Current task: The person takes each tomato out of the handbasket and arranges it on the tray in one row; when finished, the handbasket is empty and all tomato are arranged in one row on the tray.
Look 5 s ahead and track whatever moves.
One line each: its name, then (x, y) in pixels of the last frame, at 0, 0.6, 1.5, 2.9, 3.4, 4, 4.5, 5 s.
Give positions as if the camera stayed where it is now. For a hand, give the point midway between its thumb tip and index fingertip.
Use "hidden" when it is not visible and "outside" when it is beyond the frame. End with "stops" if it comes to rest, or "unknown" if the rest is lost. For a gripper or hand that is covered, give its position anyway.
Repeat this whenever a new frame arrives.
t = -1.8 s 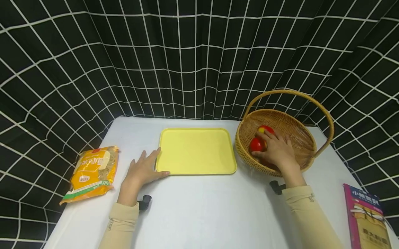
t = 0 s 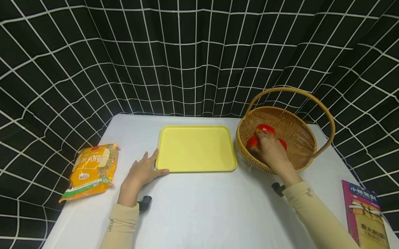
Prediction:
red tomato: (254, 142) (253, 124) (202, 122) (168, 141) stops
right hand: (258, 140) (258, 124) (207, 121) (172, 142) (173, 142) (187, 129) (218, 113) (263, 111)

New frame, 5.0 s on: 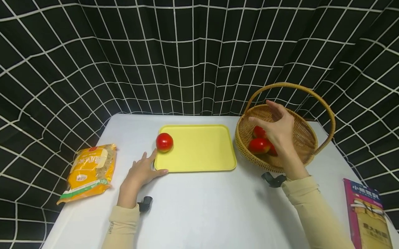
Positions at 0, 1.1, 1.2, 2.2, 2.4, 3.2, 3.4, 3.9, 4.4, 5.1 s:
red tomato: (259, 146) (258, 145) (258, 145) (258, 145) (258, 144) (253, 119) (242, 116) (206, 123) (190, 134) (184, 140)
right hand: (262, 109) (265, 139) (265, 140) (263, 143) (263, 142) (259, 117) (248, 115) (212, 122) (194, 134) (188, 140)

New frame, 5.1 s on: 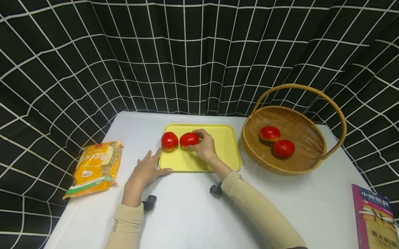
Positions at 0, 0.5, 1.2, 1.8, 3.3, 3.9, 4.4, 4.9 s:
red tomato: (283, 149) (283, 149) (283, 149) (283, 149) (284, 148) (284, 148) (284, 137) (275, 123)
right hand: (194, 140) (193, 141) (210, 124) (249, 113) (286, 143) (288, 144) (285, 132) (276, 118)

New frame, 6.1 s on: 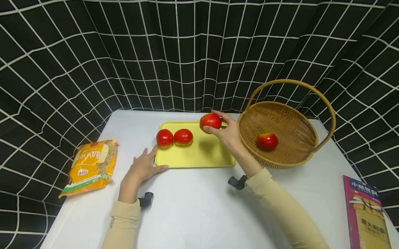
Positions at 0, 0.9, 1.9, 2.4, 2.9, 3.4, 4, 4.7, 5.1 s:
red tomato: (211, 122) (203, 134) stops
red tomato with a yellow patch: (267, 141) (267, 141) (267, 141) (267, 141) (267, 141) (267, 141) (268, 141) (268, 140) (269, 133)
right hand: (212, 119) (205, 131) (213, 118) (250, 106) (270, 119) (274, 133) (272, 137) (272, 137) (272, 131)

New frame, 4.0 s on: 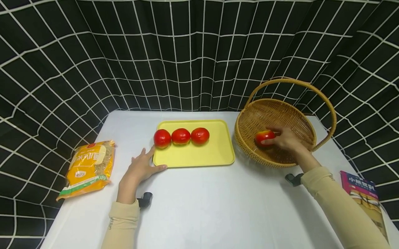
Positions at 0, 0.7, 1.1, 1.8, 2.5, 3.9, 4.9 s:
red tomato with a yellow patch: (266, 138) (266, 138) (266, 131) (260, 115) (229, 116) (217, 131) (217, 136)
right hand: (269, 134) (269, 135) (270, 128) (264, 111) (234, 114) (222, 129) (222, 135)

